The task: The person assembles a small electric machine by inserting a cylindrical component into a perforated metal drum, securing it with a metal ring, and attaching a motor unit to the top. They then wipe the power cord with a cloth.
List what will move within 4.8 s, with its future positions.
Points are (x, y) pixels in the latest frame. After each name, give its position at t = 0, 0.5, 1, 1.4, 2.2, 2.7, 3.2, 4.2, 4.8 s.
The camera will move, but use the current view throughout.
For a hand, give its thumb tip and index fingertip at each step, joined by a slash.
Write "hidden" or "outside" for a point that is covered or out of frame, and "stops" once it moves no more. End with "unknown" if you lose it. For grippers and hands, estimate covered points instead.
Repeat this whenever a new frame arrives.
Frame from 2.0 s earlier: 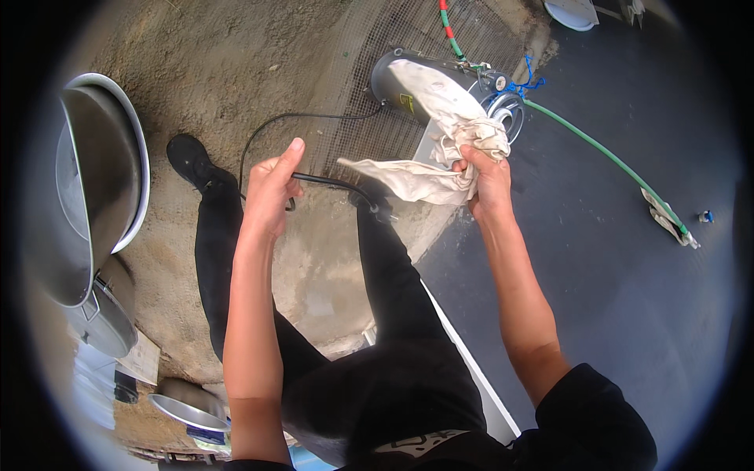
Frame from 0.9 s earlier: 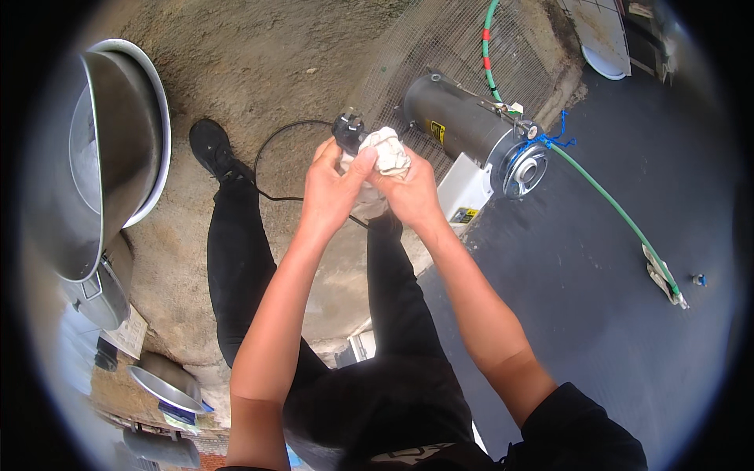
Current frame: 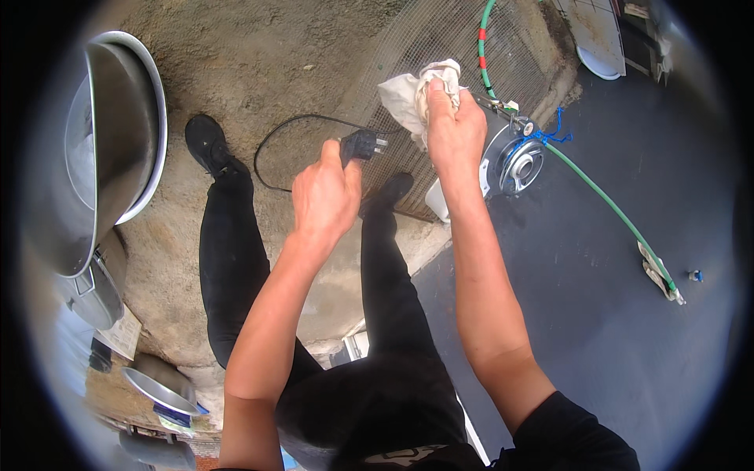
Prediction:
off-white cloth: (418, 97) (362, 124) (357, 113) (382, 80) (373, 100) (397, 82) (419, 98) (428, 95) (389, 103)
black power cord with plug: (358, 145) (333, 149) (341, 145) (366, 138) (364, 136) (375, 126) (382, 122) (385, 111) (382, 141)
left hand: (352, 165)/(338, 161) (350, 167)/(333, 166) (347, 165)/(328, 165) (357, 161)/(339, 160) (374, 149)/(368, 155) (372, 148)/(357, 155) (389, 152)/(396, 155) (385, 138)/(389, 146) (391, 150)/(385, 150)
right hand: (412, 89)/(413, 102) (358, 137)/(377, 129) (365, 133)/(376, 115) (377, 95)/(392, 78) (388, 106)/(396, 99) (394, 91)/(403, 88) (413, 108)/(412, 94) (428, 97)/(432, 80) (393, 124)/(396, 100)

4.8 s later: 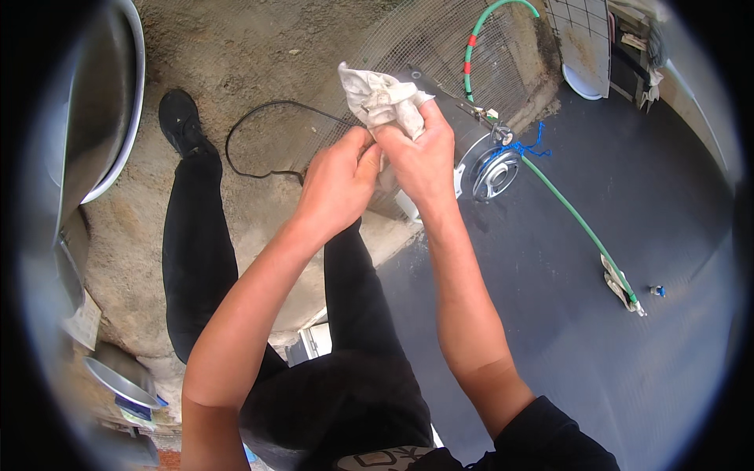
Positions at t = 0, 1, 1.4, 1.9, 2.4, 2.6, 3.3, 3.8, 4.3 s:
off-white cloth: (382, 99) (382, 112) (379, 100) (431, 141) (424, 133) (437, 94) (453, 100) (447, 102) (408, 106)
black power cord with plug: (368, 137) (372, 145) (387, 126) (386, 134) (370, 119) (340, 120) (299, 139) (335, 114) (339, 110)
left hand: (376, 147)/(369, 146) (372, 152)/(360, 147) (383, 156)/(370, 153) (372, 148)/(361, 158) (360, 132)/(352, 149) (328, 136)/(326, 157) (291, 149)/(288, 168) (324, 127)/(319, 148) (327, 125)/(324, 149)
right hand: (383, 122)/(388, 97) (391, 130)/(385, 108) (394, 112)/(398, 100) (443, 133)/(451, 138) (417, 151)/(423, 143) (418, 107)/(421, 106) (412, 86)/(419, 87) (414, 137)/(420, 123) (395, 150)/(398, 142)

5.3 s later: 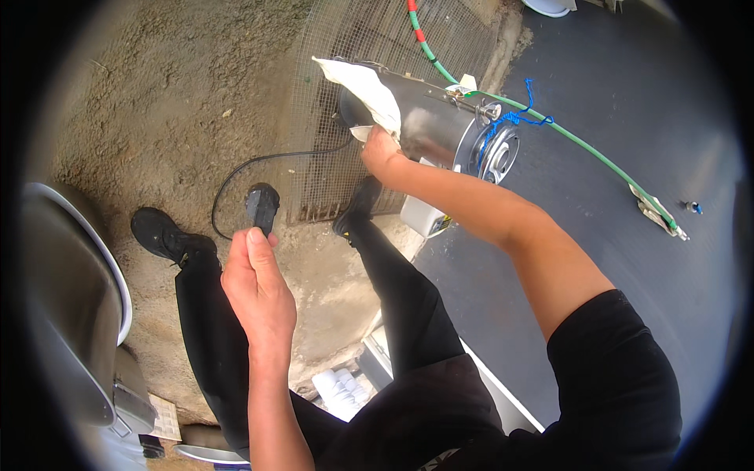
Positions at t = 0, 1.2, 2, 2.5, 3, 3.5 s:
off-white cloth: (369, 100) (426, 83) (386, 97) (415, 139) (455, 194) (491, 191)
black power cord with plug: (262, 206) (281, 191) (277, 189) (284, 185) (296, 195) (294, 202)
left hand: (254, 230)/(271, 249) (274, 215)/(289, 235) (269, 213)/(287, 234) (275, 211)/(288, 229) (292, 209)/(300, 226) (290, 219)/(293, 231)
right hand: (384, 163)/(383, 151) (441, 85)/(441, 78) (399, 156)/(400, 146) (432, 173)/(422, 150) (474, 200)/(479, 195) (509, 179)/(508, 171)

